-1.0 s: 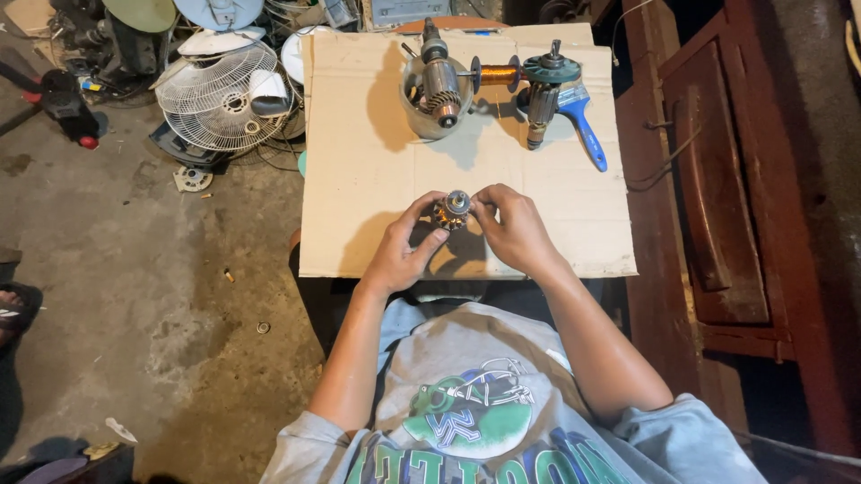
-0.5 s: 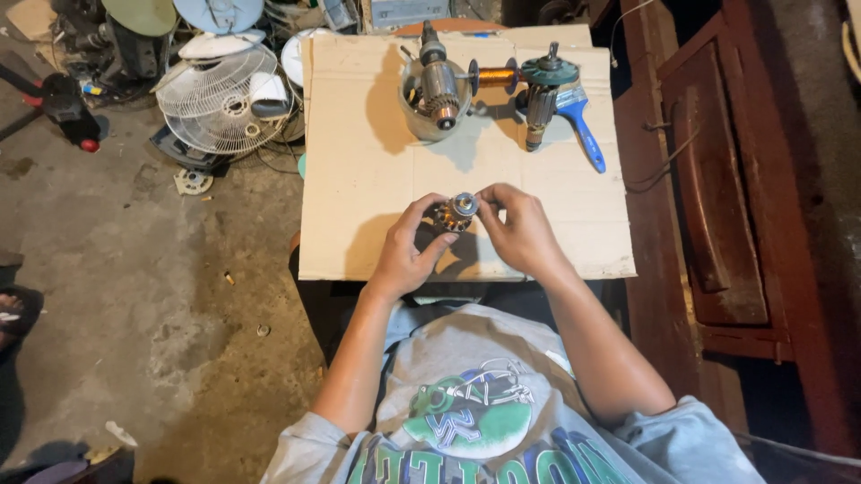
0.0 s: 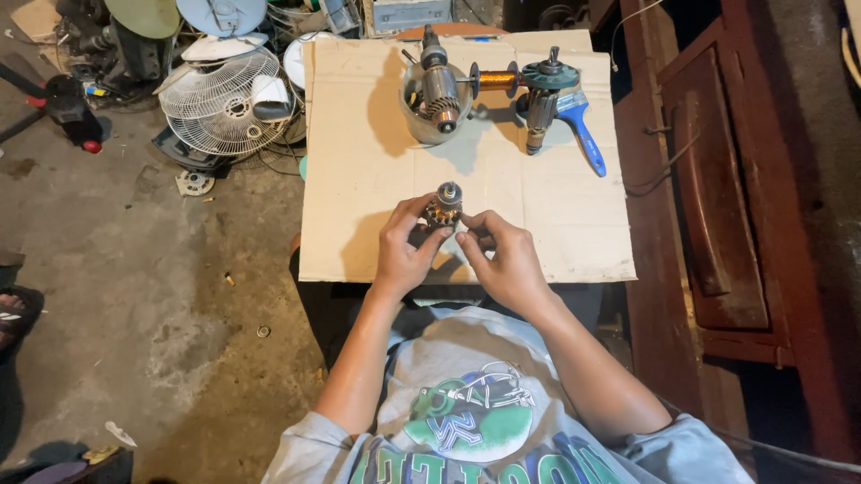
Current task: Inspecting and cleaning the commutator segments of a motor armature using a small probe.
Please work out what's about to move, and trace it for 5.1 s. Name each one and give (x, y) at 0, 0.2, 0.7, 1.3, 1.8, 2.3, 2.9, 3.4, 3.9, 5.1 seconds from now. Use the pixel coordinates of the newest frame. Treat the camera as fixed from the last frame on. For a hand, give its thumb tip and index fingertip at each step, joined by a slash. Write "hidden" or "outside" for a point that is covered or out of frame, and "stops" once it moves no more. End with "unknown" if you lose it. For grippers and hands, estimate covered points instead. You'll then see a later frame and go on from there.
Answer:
small motor armature with copper windings: (444, 208) (437, 207) (432, 207) (429, 203) (415, 203) (433, 211) (438, 213) (435, 209) (419, 205) (446, 210)
small thin metal probe: (459, 231) (453, 231) (450, 234) (444, 230) (436, 226) (452, 213) (457, 207) (456, 206) (448, 211) (468, 198)
left hand: (454, 230)/(438, 193) (451, 228)/(431, 192) (448, 228)/(424, 193) (444, 225)/(423, 190) (422, 220)/(411, 194) (440, 235)/(435, 198) (440, 236)/(443, 201) (430, 226)/(441, 213) (395, 203)/(432, 197) (447, 235)/(445, 193)
right hand: (462, 237)/(462, 227) (458, 239)/(457, 232) (458, 247)/(453, 246) (449, 244)/(444, 240) (445, 239)/(442, 234) (457, 216)/(456, 212) (462, 209)/(464, 210) (464, 212)/(467, 213) (457, 215)/(460, 211) (472, 198)/(467, 202)

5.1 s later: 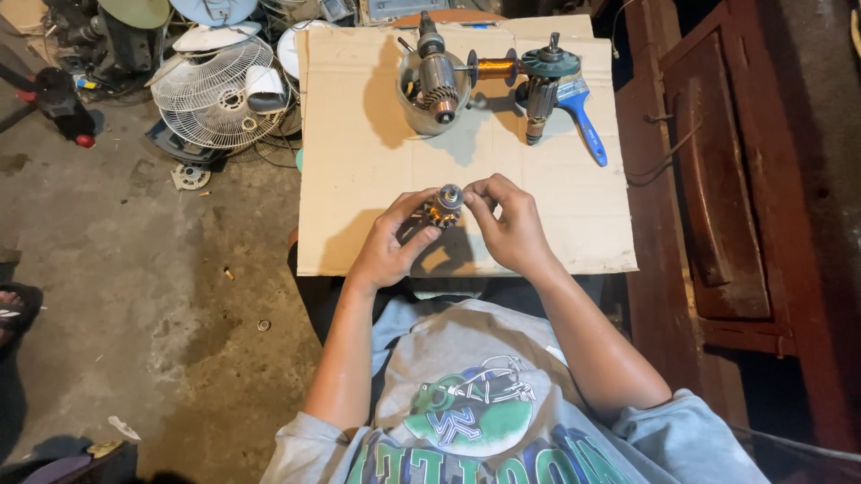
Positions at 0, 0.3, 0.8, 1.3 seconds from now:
small thin metal probe: (464, 196) (466, 198) (450, 217) (447, 220)
left hand: (443, 234)/(441, 191) (445, 227)/(441, 185) (437, 215)/(421, 179) (438, 213)/(418, 179)
right hand: (469, 197)/(464, 200) (466, 202)/(463, 201) (455, 226)/(451, 217) (452, 232)/(447, 228)

